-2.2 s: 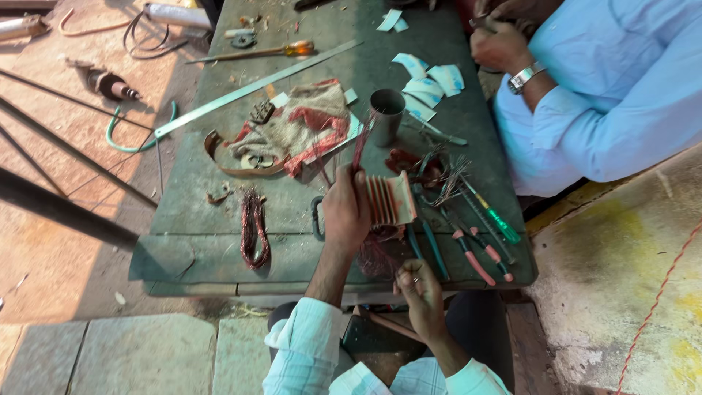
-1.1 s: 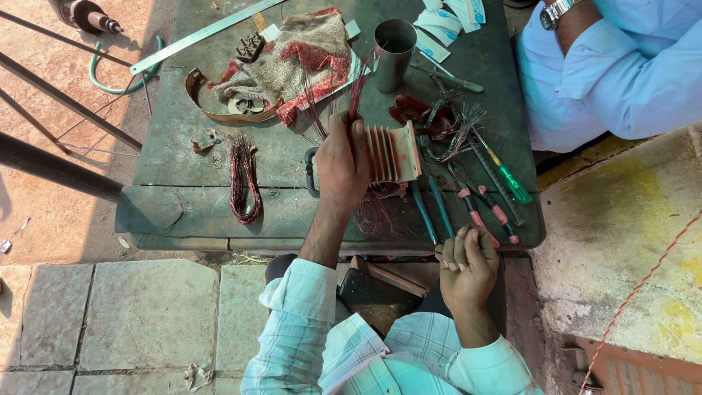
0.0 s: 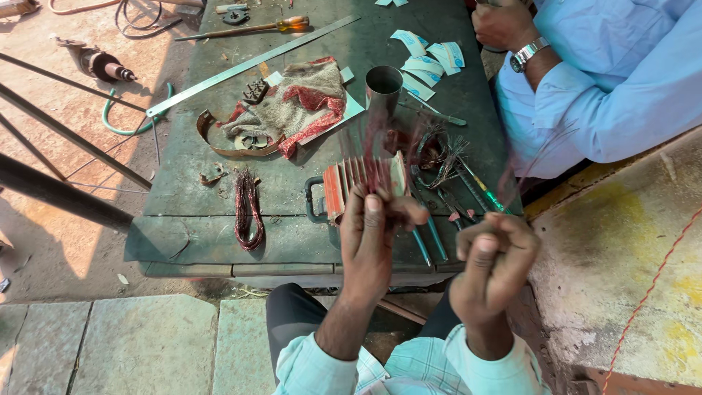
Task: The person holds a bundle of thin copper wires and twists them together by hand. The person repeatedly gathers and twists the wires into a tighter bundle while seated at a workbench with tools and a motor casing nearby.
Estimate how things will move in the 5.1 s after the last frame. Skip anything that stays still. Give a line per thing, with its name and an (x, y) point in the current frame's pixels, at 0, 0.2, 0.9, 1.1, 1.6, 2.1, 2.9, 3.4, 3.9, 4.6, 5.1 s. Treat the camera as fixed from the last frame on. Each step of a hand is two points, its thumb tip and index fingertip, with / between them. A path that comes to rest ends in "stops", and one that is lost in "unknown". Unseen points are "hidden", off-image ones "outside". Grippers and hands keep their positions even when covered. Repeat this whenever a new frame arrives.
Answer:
bundle of thin copper wires: (375, 184) (377, 199) (367, 205) (360, 204) (351, 222) (376, 238) (367, 231) (374, 238) (264, 210) (303, 231) (324, 242)
left hand: (369, 203)/(386, 205) (379, 207)/(394, 208) (366, 226)/(390, 217) (355, 220)/(376, 224) (334, 229)/(353, 236) (363, 241)/(380, 255) (347, 242)/(370, 256) (350, 261)/(370, 288) (261, 227)/(285, 242) (344, 241)/(322, 243) (359, 254)/(341, 245)
right hand: (488, 238)/(493, 221) (408, 225)/(413, 211) (381, 232)/(387, 224) (381, 241)/(375, 226) (399, 249)/(394, 213) (496, 202)/(455, 205) (442, 219)/(417, 223) (428, 232)/(404, 210) (379, 263)/(377, 245) (366, 256)/(378, 228) (370, 252)/(382, 228)

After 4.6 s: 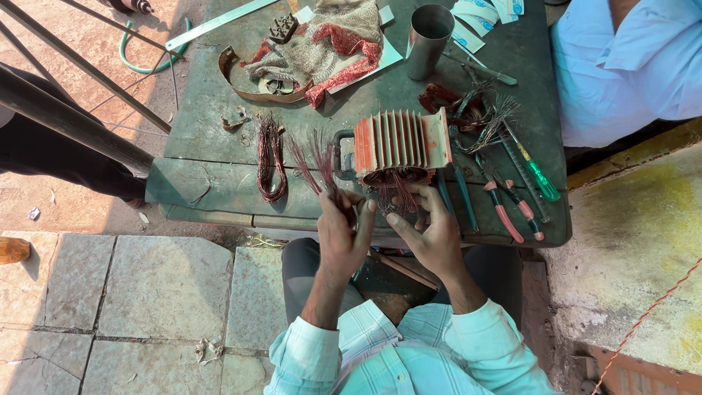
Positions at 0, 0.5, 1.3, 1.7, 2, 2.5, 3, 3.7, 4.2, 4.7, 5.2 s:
bundle of thin copper wires: (329, 187) (348, 200) (317, 191) (303, 172) (312, 131) (374, 105) (368, 97) (408, 188) (400, 188) (389, 196) (358, 199)
left hand: (372, 201)/(349, 201) (385, 215)/(367, 205) (350, 195)/(337, 198) (340, 174)/(325, 181) (353, 140)/(338, 136) (431, 134)/(394, 113) (412, 123)/(385, 112) (422, 204)/(435, 208) (403, 210)/(423, 190) (409, 221)/(409, 192) (349, 207)/(364, 226)
right hand: (392, 218)/(407, 190) (396, 215)/(412, 191) (433, 193)/(415, 186) (394, 198)/(396, 186) (393, 202)/(403, 182) (414, 195)/(394, 178) (429, 222)/(412, 214) (497, 221)/(495, 184) (428, 223)/(417, 190) (413, 287)/(446, 182) (523, 242)/(522, 197)

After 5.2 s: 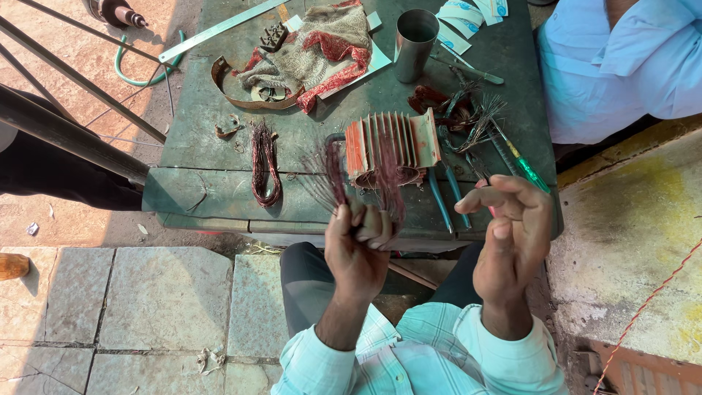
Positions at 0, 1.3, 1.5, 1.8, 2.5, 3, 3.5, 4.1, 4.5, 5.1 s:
bundle of thin copper wires: (347, 197) (330, 219) (348, 221) (397, 250) (412, 271) (381, 274) (251, 301) (267, 308) (287, 295) (306, 288)
left hand: (338, 206)/(354, 224) (303, 209)/(334, 217) (328, 225)/(356, 234) (379, 274)/(402, 284) (400, 296)/(421, 313) (358, 294)/(380, 282) (258, 316)/(275, 306) (279, 314)/(289, 311) (296, 303)/(305, 300) (303, 306)/(321, 302)
right hand: (503, 230)/(502, 188) (404, 241)/(412, 195) (402, 246)/(415, 191) (406, 252)/(394, 228) (414, 280)/(404, 248) (421, 278)/(413, 242) (423, 267)/(427, 244) (423, 268)/(431, 236) (416, 272)/(421, 242) (401, 271)/(396, 259)

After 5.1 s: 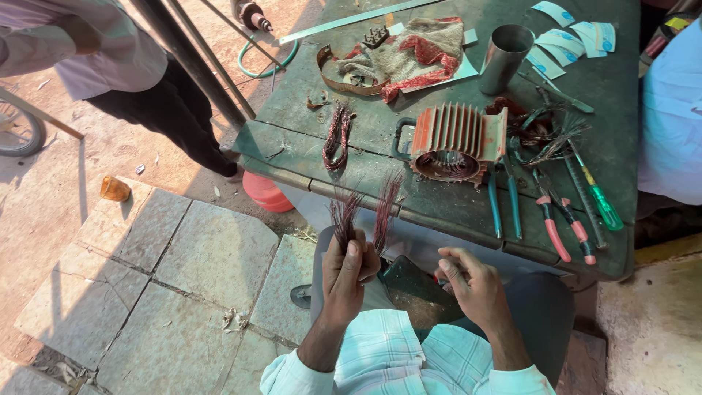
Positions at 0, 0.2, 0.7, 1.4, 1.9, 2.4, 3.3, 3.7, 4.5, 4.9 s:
bundle of thin copper wires: (356, 233) (351, 229) (346, 214) (356, 161) (351, 158) (360, 164) (365, 157) (361, 148) (340, 188) (414, 207)
left hand: (350, 245)/(365, 251) (350, 246)/(363, 246) (358, 231)/(358, 231) (384, 169)/(373, 163) (380, 162)/(370, 155) (388, 167)/(378, 158) (386, 162)/(379, 158) (381, 162)/(375, 157) (359, 214)/(357, 207) (408, 225)/(418, 231)
right hand: (442, 263)/(440, 253) (441, 262)/(440, 263) (448, 272)/(449, 260) (434, 280)/(438, 265) (429, 283)/(431, 268) (404, 269)/(409, 250) (378, 255)/(369, 248) (418, 283)/(420, 280) (445, 292)/(446, 292) (452, 241)/(442, 240)

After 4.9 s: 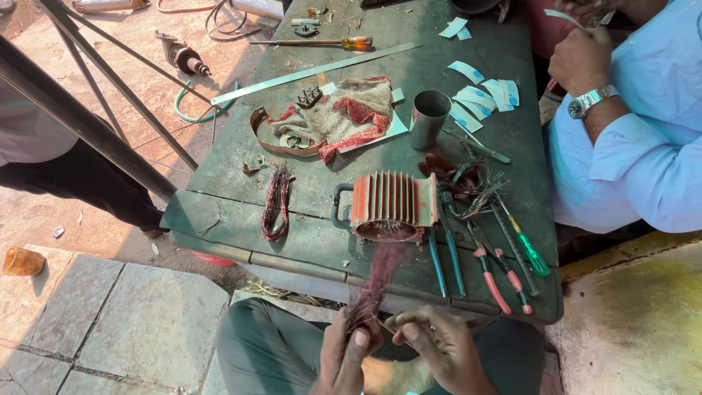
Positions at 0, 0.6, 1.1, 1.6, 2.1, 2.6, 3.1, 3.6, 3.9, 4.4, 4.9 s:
bundle of thin copper wires: (366, 305) (360, 294) (359, 303) (369, 335) (384, 357) (425, 343) (465, 349) (388, 325) (431, 323) (406, 305) (397, 287)
left hand: (361, 330)/(373, 329) (350, 328)/(354, 310) (351, 331)/(356, 312) (361, 368)/(371, 336) (374, 390)/(386, 357) (417, 381)/(424, 344) (460, 383)/(462, 345) (375, 351)/(384, 305) (401, 361)/(418, 337) (396, 361)/(410, 337) (383, 318)/(400, 297)
right hand: (408, 328)/(400, 323) (557, 274)/(566, 272) (613, 270)/(606, 270) (626, 269)/(612, 265) (624, 274)/(595, 266) (592, 274)/(573, 273) (574, 288)/(565, 281) (555, 332)/(546, 308) (458, 327)/(446, 288) (399, 302)/(395, 315) (453, 276)/(431, 240)

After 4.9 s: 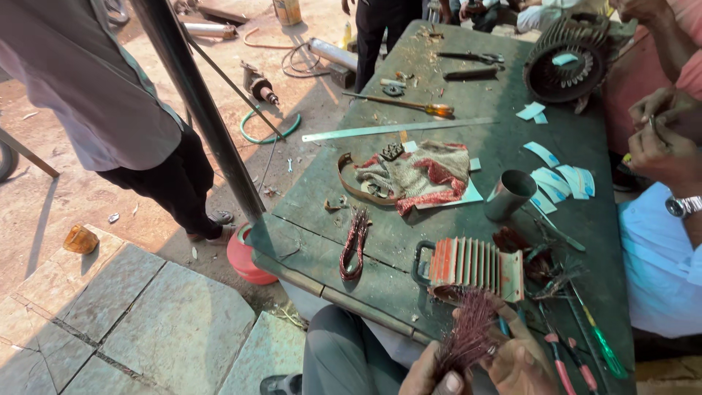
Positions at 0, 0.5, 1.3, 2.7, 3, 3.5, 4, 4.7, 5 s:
bundle of thin copper wires: (463, 342) (493, 359) (486, 351) (468, 339) (466, 343) stops
left hand: (457, 374)/(468, 354) (496, 394)/(491, 375) (494, 375)/(488, 366) (476, 364)/(475, 348) (477, 370)/(478, 350) (473, 368)/(470, 345) (463, 359)/(467, 344) (469, 368)/(469, 351) (465, 367)/(463, 353)
right hand: (524, 344)/(492, 301) (509, 381)/(500, 365) (503, 359)/(503, 364) (529, 364)/(517, 357) (489, 356)/(480, 347) (507, 359)/(491, 346) (515, 355)/(502, 351) (486, 359)/(479, 354) (500, 360)/(496, 355)

